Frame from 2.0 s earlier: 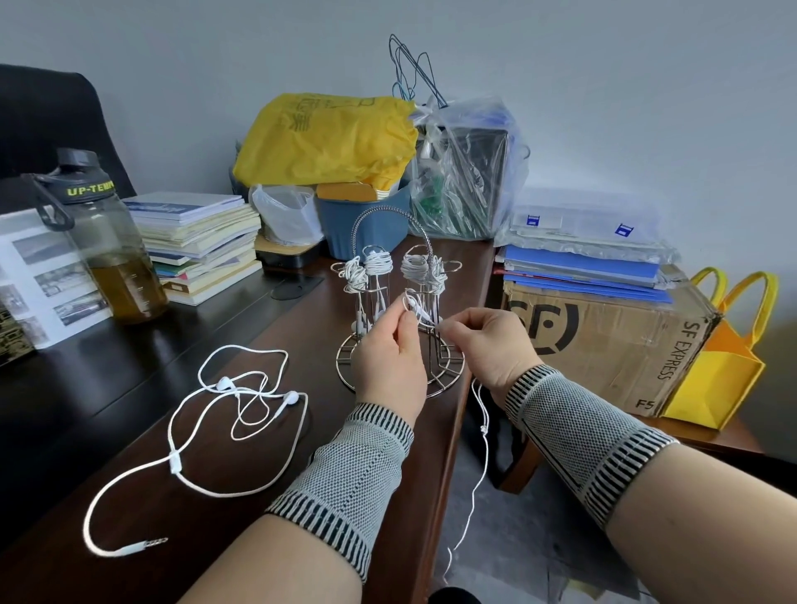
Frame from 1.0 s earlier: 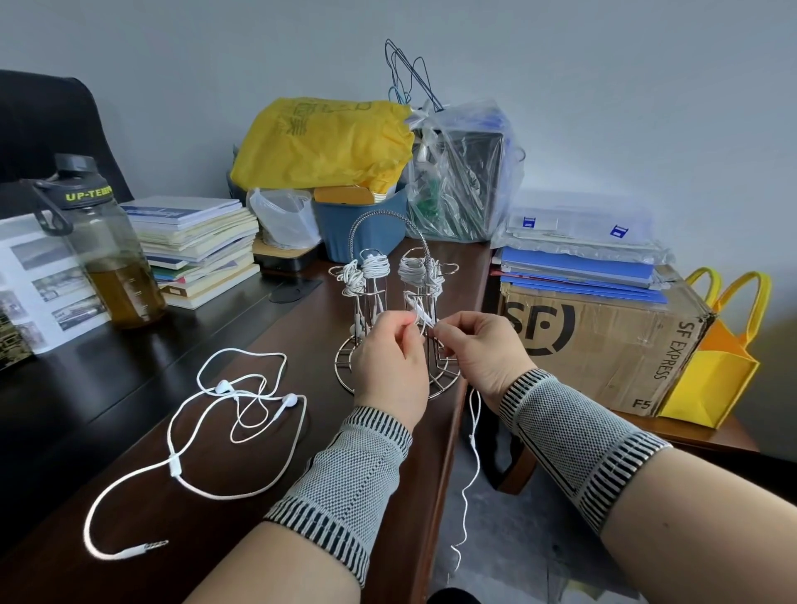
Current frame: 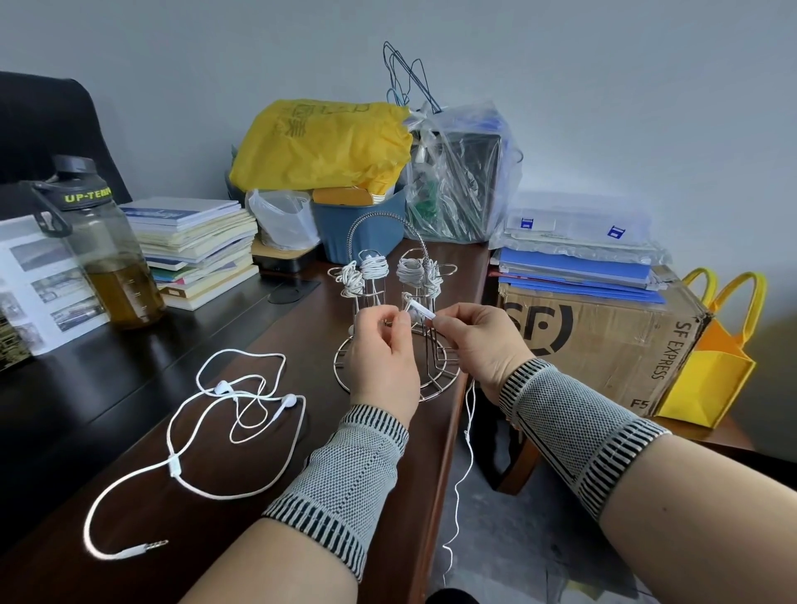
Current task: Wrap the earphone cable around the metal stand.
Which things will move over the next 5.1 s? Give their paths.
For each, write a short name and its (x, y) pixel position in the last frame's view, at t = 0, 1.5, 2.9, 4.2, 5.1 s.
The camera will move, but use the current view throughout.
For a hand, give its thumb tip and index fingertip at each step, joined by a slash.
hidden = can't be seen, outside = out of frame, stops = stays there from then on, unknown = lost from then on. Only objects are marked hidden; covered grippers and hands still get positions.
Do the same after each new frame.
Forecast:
white wired earphones: (421, 311) (429, 330) (416, 315) (450, 362) (416, 311)
left hand: (397, 308)/(401, 308) (412, 313)/(423, 316) (415, 322)/(426, 332) (410, 330)/(421, 349) (419, 317)/(426, 344)
right hand: (428, 317)/(427, 328) (477, 311)/(484, 329) (437, 312)/(454, 332) (383, 284)/(390, 293) (440, 310)/(473, 328)

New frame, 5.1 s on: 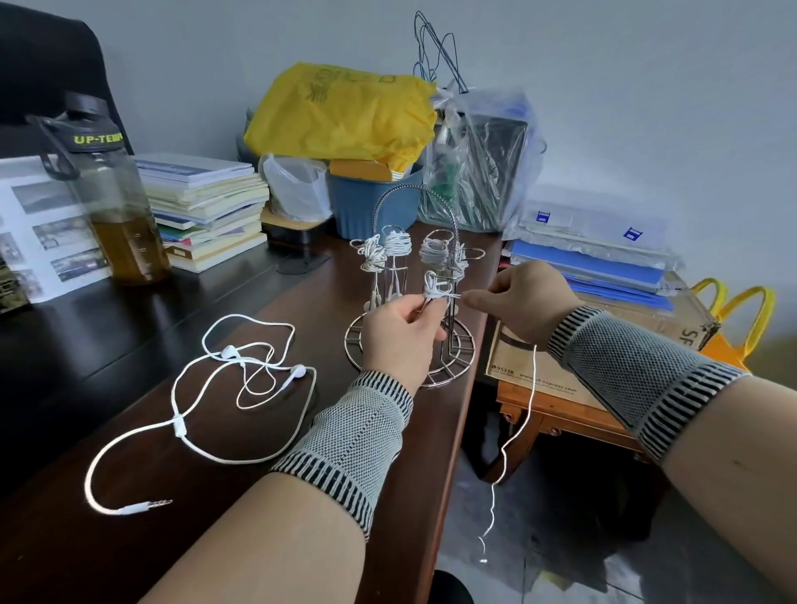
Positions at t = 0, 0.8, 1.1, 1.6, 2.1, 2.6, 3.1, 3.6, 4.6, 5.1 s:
white wired earphones: (437, 290) (441, 283) (437, 297) (479, 415) (420, 285) (419, 287) (418, 286) (420, 286) (426, 287) (418, 289)
left hand: (440, 296)/(447, 325) (437, 289)/(445, 311) (435, 293)/(444, 316) (430, 303)/(444, 316) (423, 290)/(427, 313) (416, 284)/(425, 305) (409, 281)/(419, 307) (413, 281)/(424, 304) (431, 279)/(416, 318) (397, 245)/(401, 279)
right hand: (461, 292)/(494, 313) (458, 245)/(466, 263) (430, 245)/(439, 252) (430, 296)/(429, 304) (439, 297)/(430, 296) (440, 290)/(432, 302) (440, 290)/(433, 302) (457, 317)/(433, 307) (440, 289)/(450, 294) (440, 269)/(451, 280)

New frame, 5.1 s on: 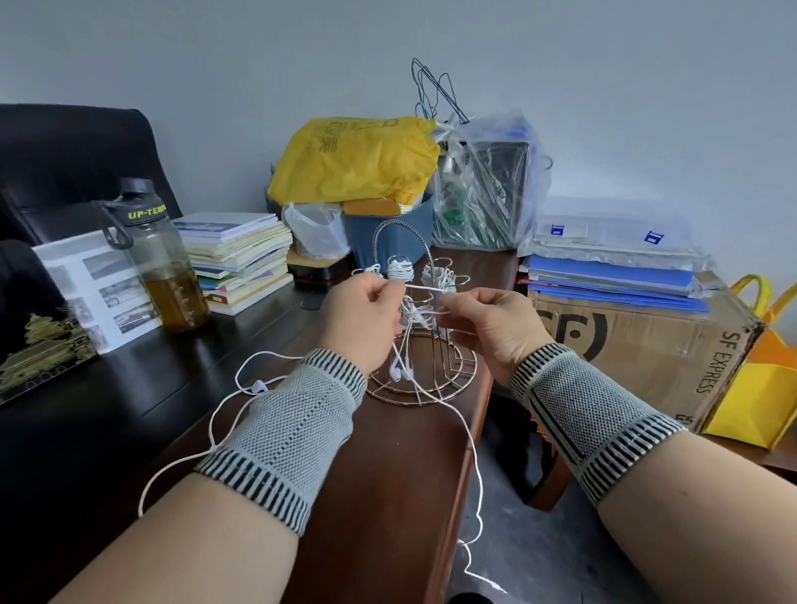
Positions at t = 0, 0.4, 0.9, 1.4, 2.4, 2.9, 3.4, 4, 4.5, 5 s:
white wired earphones: (417, 318) (415, 315) (413, 315) (416, 317) (407, 334) (415, 316) stops
left hand: (394, 279)/(399, 310) (386, 274)/(391, 313) (377, 309)/(398, 327) (389, 333)/(407, 331) (403, 350)/(401, 364) (378, 312)/(382, 317) (382, 278)/(372, 316) (383, 330)/(381, 362) (395, 350)/(389, 386) (384, 336)/(388, 338)
right hand: (438, 297)/(448, 307) (435, 291)/(448, 306) (430, 298)/(438, 320) (437, 319)/(439, 314) (409, 344)/(409, 336) (433, 322)/(435, 324) (445, 298)/(445, 317) (440, 295)/(442, 316) (445, 310)/(446, 311) (437, 330)/(440, 311)

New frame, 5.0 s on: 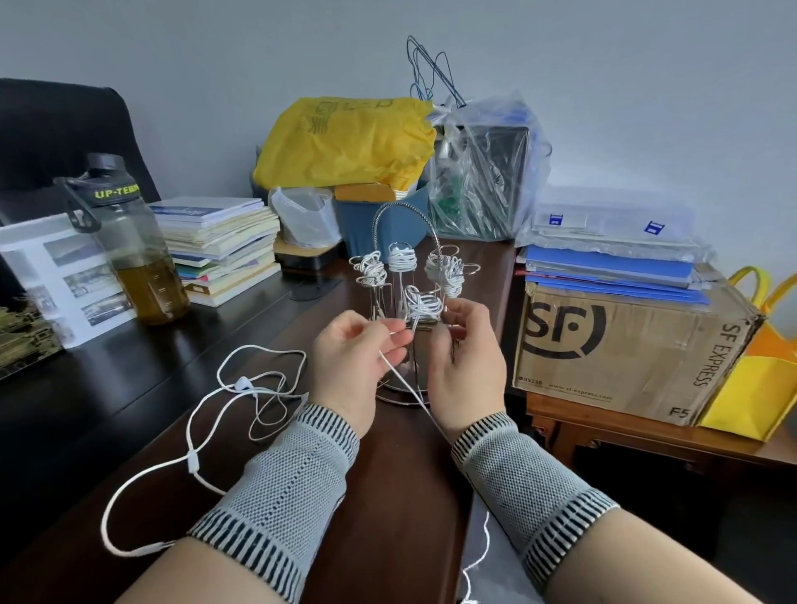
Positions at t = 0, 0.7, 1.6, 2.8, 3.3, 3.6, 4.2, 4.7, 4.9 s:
white wired earphones: (422, 308) (422, 309) (422, 309) (429, 306) (419, 301) (426, 311) (440, 299) (434, 306) (431, 311)
left hand: (382, 328)/(388, 330) (402, 294)/(410, 324) (412, 309)/(410, 310) (398, 313)/(409, 329) (393, 340)/(402, 352) (409, 341)/(423, 352) (421, 258)/(397, 301) (399, 292)/(404, 326) (402, 306)/(419, 337)
right hand: (440, 321)/(443, 300) (435, 315)/(437, 309) (440, 311)/(442, 314) (429, 312)/(451, 322) (399, 343)/(397, 332) (420, 328)/(417, 324) (465, 285)/(458, 321) (457, 288)/(448, 314) (452, 295)/(460, 321)

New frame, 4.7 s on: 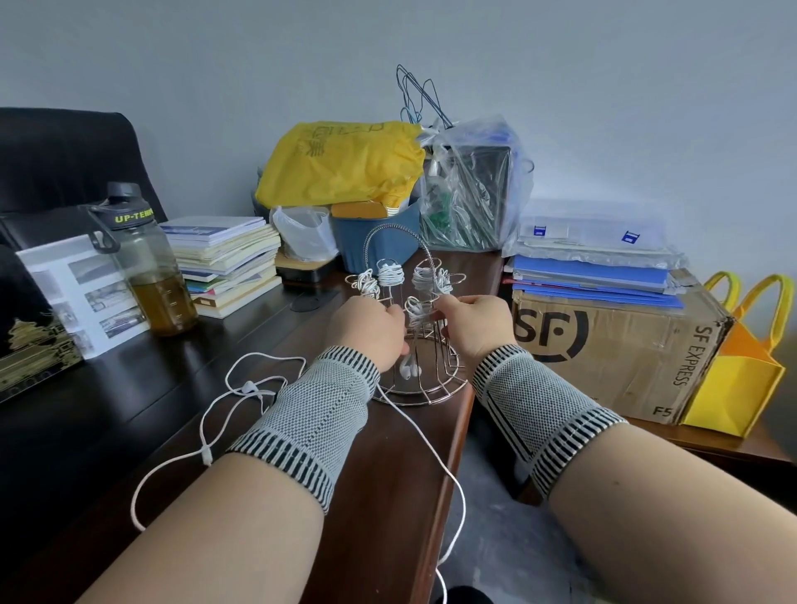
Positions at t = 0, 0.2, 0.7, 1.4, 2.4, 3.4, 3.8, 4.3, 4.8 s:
white wired earphones: (418, 314) (415, 318) (408, 324) stops
left hand: (387, 302)/(393, 332) (390, 315)/(405, 342) (392, 344)/(401, 368) (390, 344)/(392, 353) (390, 300)/(395, 324) (386, 322)/(399, 335) (389, 329)/(401, 362) (378, 340)/(392, 376) (394, 354)/(399, 392)
right hand: (438, 298)/(432, 321) (434, 304)/(441, 327) (416, 330)/(423, 319) (413, 339)/(410, 330) (427, 309)/(426, 332) (429, 303)/(433, 324) (430, 307)/(434, 321) (413, 320)/(424, 318) (413, 326)/(424, 321)

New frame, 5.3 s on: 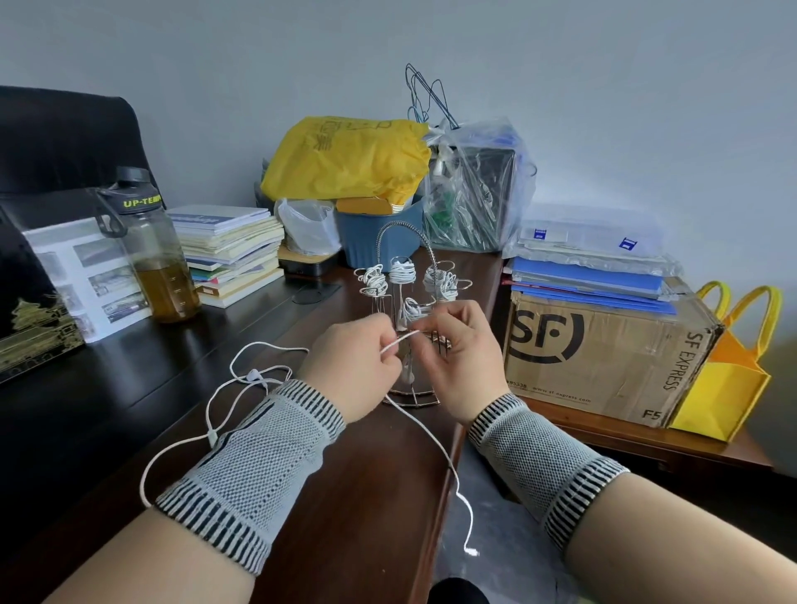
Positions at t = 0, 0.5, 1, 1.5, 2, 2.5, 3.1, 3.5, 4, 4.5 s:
left hand: (387, 349)/(390, 354) (404, 290)/(418, 306) (392, 300)/(412, 328) (383, 347)/(394, 356) (404, 337)/(403, 367) (380, 324)/(400, 312) (393, 319)/(406, 329) (394, 327)/(403, 334) (405, 326)/(407, 340) (392, 336)/(407, 336)
right hand: (415, 334)/(414, 324) (431, 313)/(432, 330) (445, 296)/(431, 322) (437, 307)/(440, 315) (417, 304)/(430, 315) (423, 310)/(428, 311) (422, 314)/(429, 313) (426, 313)/(429, 317) (428, 315)/(430, 312) (404, 340)/(400, 325)

